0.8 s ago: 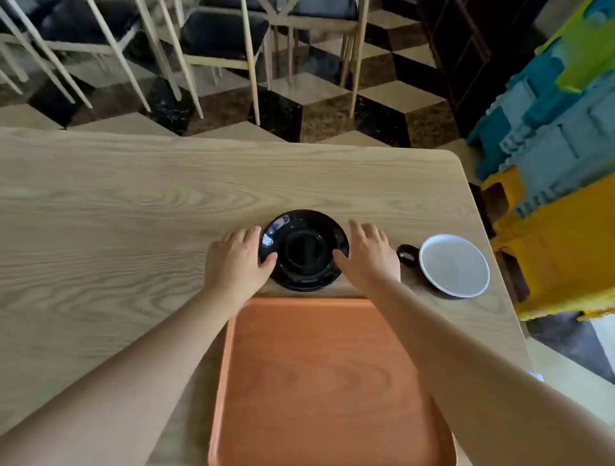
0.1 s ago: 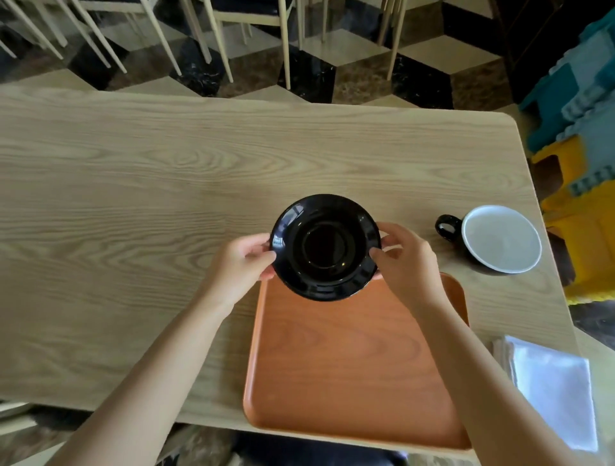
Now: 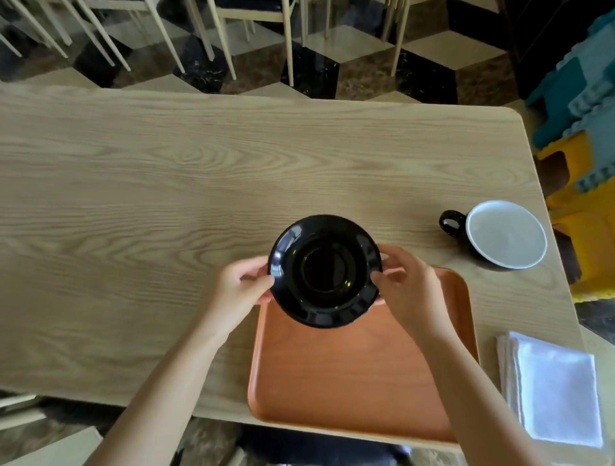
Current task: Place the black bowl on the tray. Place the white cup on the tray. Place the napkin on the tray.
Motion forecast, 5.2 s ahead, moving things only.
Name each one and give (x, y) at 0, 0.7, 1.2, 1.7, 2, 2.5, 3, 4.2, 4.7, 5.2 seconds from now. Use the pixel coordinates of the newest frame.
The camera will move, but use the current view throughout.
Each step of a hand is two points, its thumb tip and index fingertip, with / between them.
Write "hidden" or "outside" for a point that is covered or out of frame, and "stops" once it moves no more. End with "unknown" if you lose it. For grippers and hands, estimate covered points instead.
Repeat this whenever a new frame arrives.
black saucer-like bowl: (325, 271) (309, 309) stops
white cup with black handle: (505, 235) (505, 235) (505, 235) (505, 235) (503, 235) (484, 258) (439, 291) stops
folded white napkin: (552, 389) (552, 389) (552, 389) (552, 389) (552, 389) (552, 389) (552, 389) (549, 390) (572, 414) (465, 407)
left hand: (272, 277)/(282, 257) (258, 318)/(261, 303) (261, 298)/(260, 287) (461, 229)/(453, 186) (471, 230)/(455, 223) (442, 251)/(456, 240) (404, 289)/(401, 268) outside/(513, 415) (518, 401)/(509, 362) (420, 412)/(428, 377)
right hand: (374, 274)/(367, 248) (363, 313)/(347, 288) (373, 309)/(366, 286) (532, 251)/(556, 220) (529, 252)/(534, 223) (527, 275)/(518, 237) (483, 306)/(467, 272) (577, 403)/(590, 375) (596, 402)/(586, 405) (490, 406)/(490, 381)

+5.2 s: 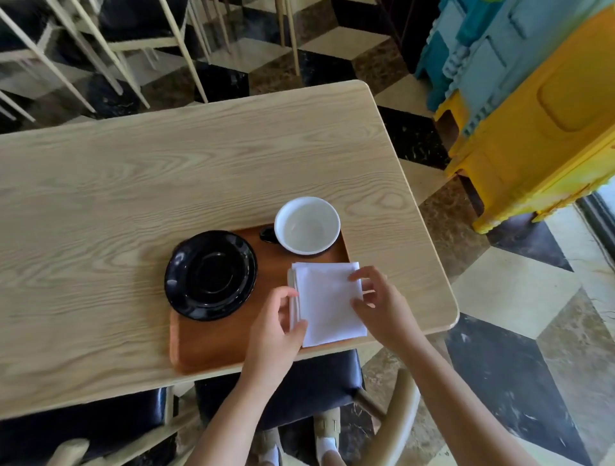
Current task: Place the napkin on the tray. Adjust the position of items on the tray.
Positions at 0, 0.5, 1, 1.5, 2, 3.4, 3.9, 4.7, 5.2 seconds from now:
black saucer-like bowl: (210, 275) (210, 275) (210, 275) (212, 274) (207, 299) stops
white cup with black handle: (307, 226) (307, 226) (307, 226) (307, 226) (307, 226) (287, 238) stops
folded white napkin: (328, 303) (314, 306) stops
left hand: (305, 321)/(302, 292) (300, 343)/(295, 303) (290, 339)/(282, 295) (209, 341)/(206, 314) (203, 371)/(202, 338) (262, 238)/(258, 228) (246, 245)/(239, 230) (254, 255)/(245, 233) (304, 357)/(305, 322)
right hand: (355, 300)/(345, 280) (335, 332)/(335, 297) (312, 322)/(313, 293) (248, 320)/(245, 298) (243, 347)/(239, 321) (320, 232)/(306, 220) (317, 241)/(308, 221) (306, 261)/(304, 238) (328, 326)/(327, 298)

